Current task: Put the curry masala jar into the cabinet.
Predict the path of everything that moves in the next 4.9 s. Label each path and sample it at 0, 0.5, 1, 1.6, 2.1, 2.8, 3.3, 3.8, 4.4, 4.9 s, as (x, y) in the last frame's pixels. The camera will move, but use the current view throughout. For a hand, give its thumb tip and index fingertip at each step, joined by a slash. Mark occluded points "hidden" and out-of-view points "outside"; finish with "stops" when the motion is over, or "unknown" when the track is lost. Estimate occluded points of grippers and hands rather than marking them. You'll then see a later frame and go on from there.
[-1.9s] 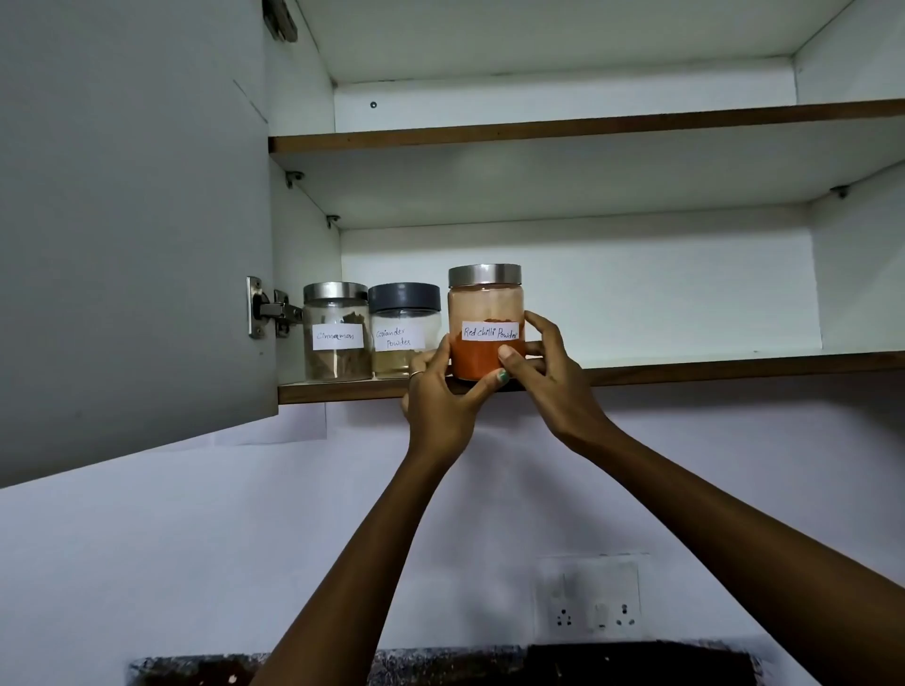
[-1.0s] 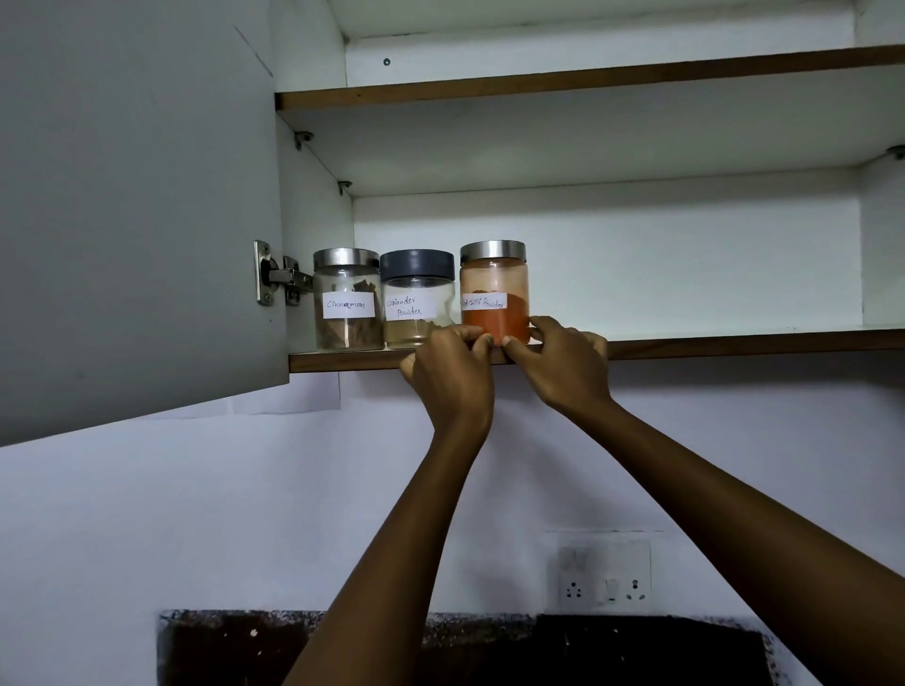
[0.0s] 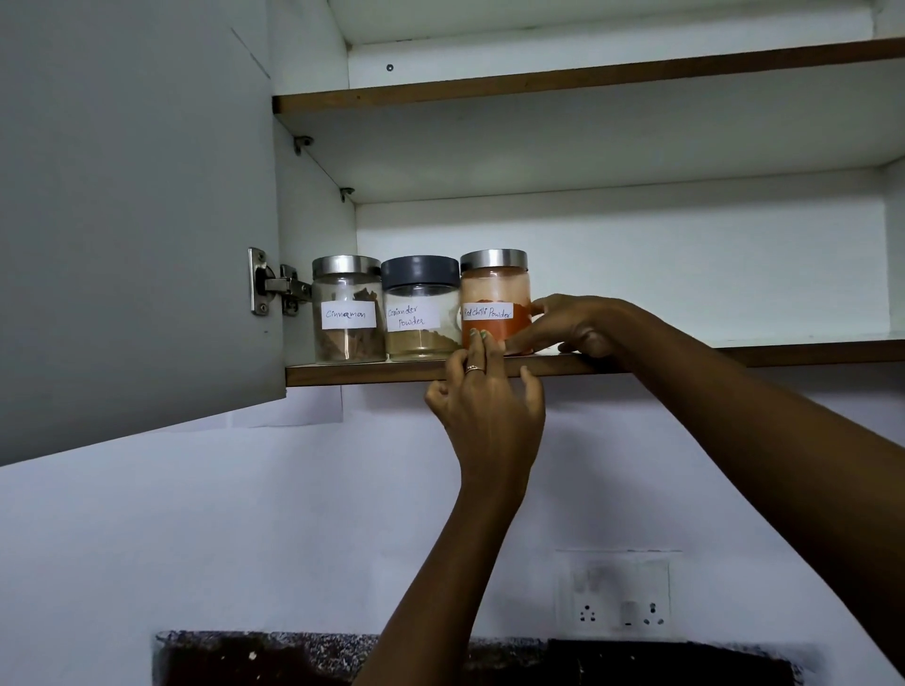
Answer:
left hand: (521, 368)/(484, 334) (529, 393)/(492, 340) (670, 674)/(658, 635) outside outside outside outside outside outside outside
right hand: (496, 353)/(504, 329) (501, 347)/(531, 318) (691, 599)/(662, 592) outside outside outside outside outside outside outside

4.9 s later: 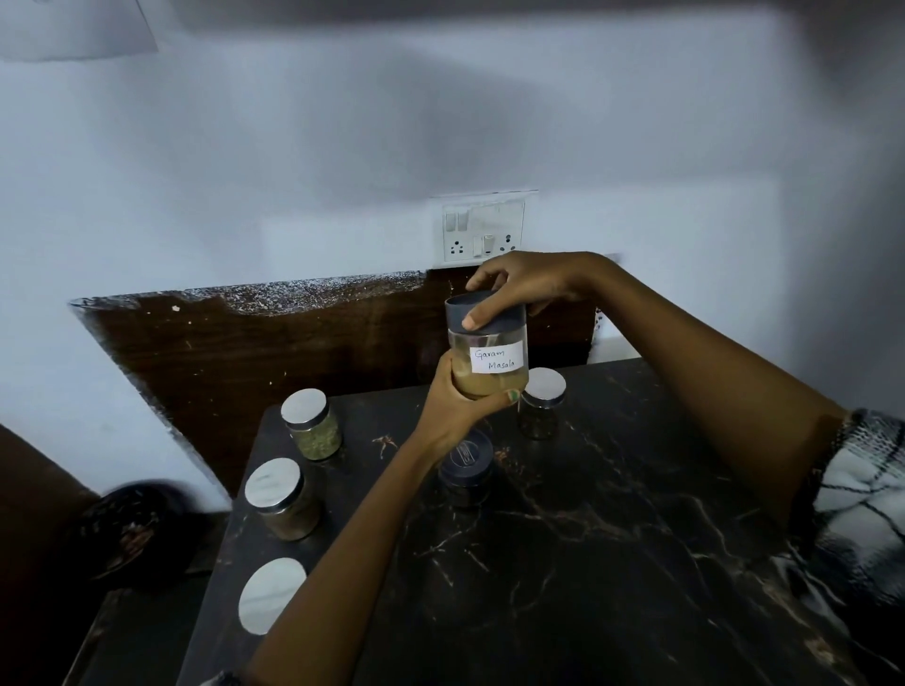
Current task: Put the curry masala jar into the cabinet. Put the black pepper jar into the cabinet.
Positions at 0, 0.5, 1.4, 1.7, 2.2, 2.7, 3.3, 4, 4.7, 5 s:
garam masala jar with dark lid: (488, 345) (464, 241) outside outside outside outside outside stops
left hand: (509, 398)/(474, 349) (497, 313)/(442, 254) outside outside outside outside outside (426, 413)/(432, 396) (460, 505)/(439, 455) (473, 505)/(442, 449)
right hand: (467, 317)/(464, 290) (496, 177)/(468, 200) outside outside outside outside outside (453, 375)/(442, 367) (461, 484)/(438, 433) (448, 476)/(442, 426)

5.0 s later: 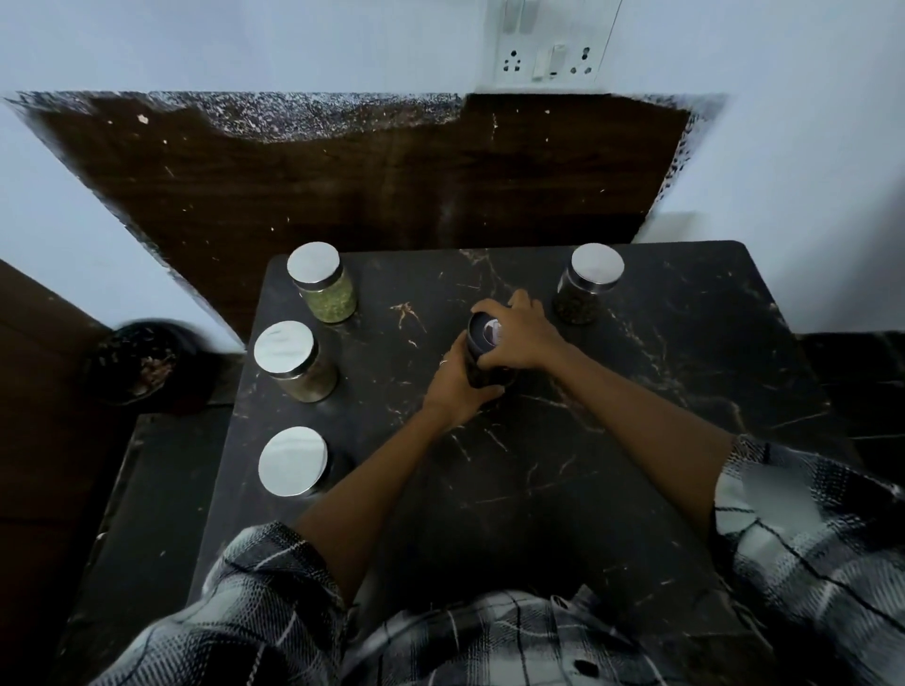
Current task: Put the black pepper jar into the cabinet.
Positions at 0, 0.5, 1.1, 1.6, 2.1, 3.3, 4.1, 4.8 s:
black pepper jar with dark lid: (489, 347) (498, 258) (589, 129) (624, 78) (644, 46) outside hidden hidden
left hand: (501, 392)/(472, 330) (528, 305)/(496, 245) (600, 215)/(583, 128) (638, 158)/(611, 83) (665, 138)/(638, 61) outside unknown
right hand: (478, 361)/(475, 305) (486, 266)/(477, 199) (547, 87)/(534, 37) outside outside outside unknown

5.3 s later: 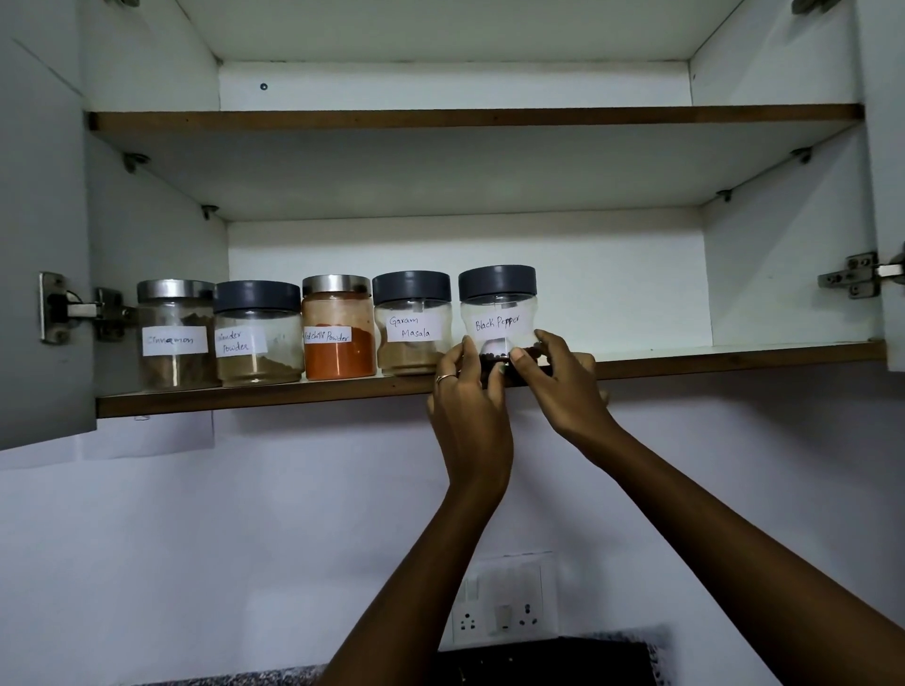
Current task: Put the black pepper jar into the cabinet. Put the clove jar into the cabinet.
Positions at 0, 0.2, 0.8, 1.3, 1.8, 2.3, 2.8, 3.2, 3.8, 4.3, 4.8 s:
left hand: (493, 363)/(462, 334) (495, 370)/(468, 337) (493, 398)/(477, 361) (522, 502)/(514, 456) outside outside outside outside outside outside/(565, 685) outside/(597, 670)
right hand: (519, 343)/(533, 327) (515, 344)/(529, 331) (520, 364)/(549, 314) (570, 502)/(572, 449) outside outside outside outside outside outside/(526, 643) (542, 643)/(578, 614)

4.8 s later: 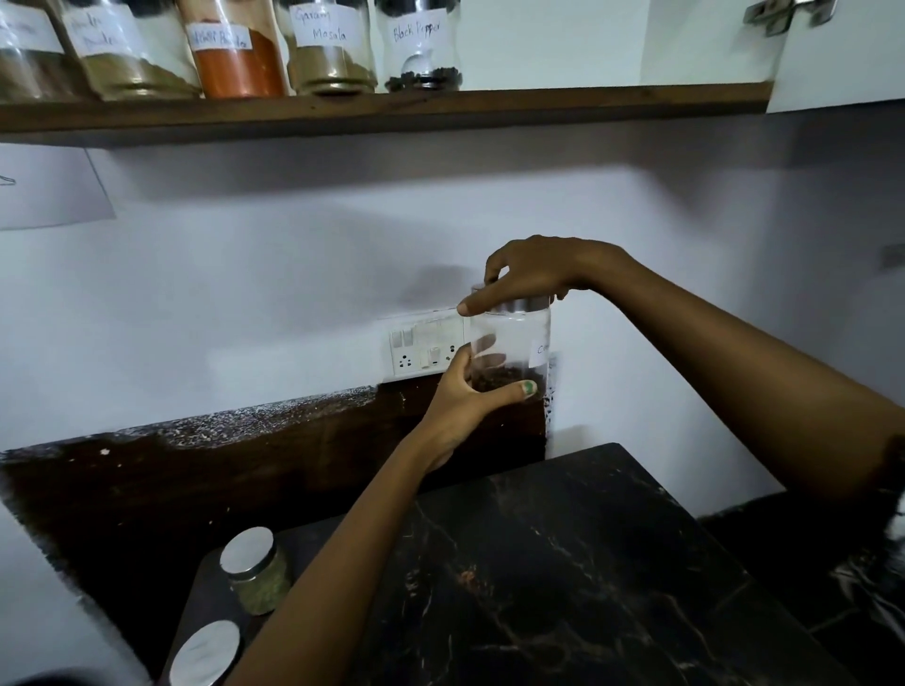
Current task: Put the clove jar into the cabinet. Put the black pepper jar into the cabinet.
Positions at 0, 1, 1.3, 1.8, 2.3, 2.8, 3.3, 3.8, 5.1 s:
clove jar with steel lid: (508, 342) (517, 317) (509, 234) (559, 19) outside outside (529, 6) (520, 11) (509, 21)
left hand: (532, 384)/(500, 337) (543, 363)/(489, 298) (537, 293)/(477, 236) (564, 103)/(512, 43) (565, 36)/outside (546, 55)/(495, 28) (518, 61)/(471, 45) (504, 72)/(474, 54) (390, 387)/(393, 350)
right hand: (461, 308)/(489, 300) (467, 260)/(506, 274) (556, 112)/(517, 169) (588, 54)/(581, 23) outside (558, 16)/(563, 4) (548, 48)/(544, 52) (535, 59)/(542, 62) (477, 311)/(481, 262)

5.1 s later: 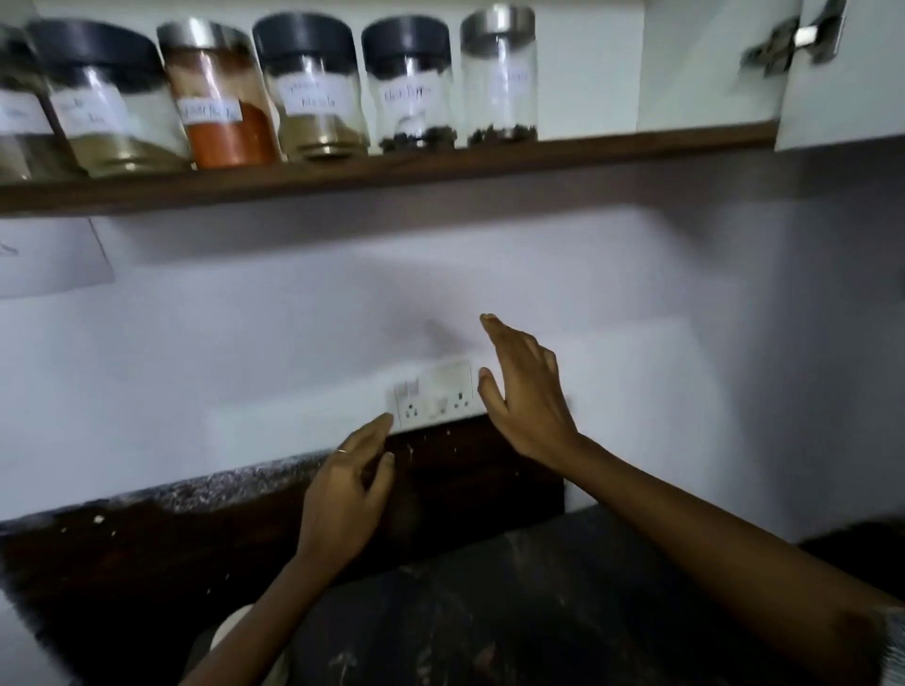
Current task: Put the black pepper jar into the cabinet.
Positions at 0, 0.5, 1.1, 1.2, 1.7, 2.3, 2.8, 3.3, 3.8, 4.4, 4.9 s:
black pepper jar with steel lid: hidden outside outside outside outside outside (526, 580) (564, 487) (572, 457) (582, 450) (576, 379)
left hand: (390, 455)/(393, 414) (266, 631)/(280, 586) outside outside outside outside (556, 635)/(513, 552) (591, 524)/(523, 474) (593, 490)/(538, 442) (600, 490)/(531, 425) (596, 426)/(523, 361)
right hand: (482, 370)/(483, 316) (336, 616)/(331, 557) outside outside outside outside (510, 574)/(500, 519) (529, 471)/(526, 436) (567, 458)/(520, 415) (547, 428)/(517, 376) (570, 281)/(547, 280)

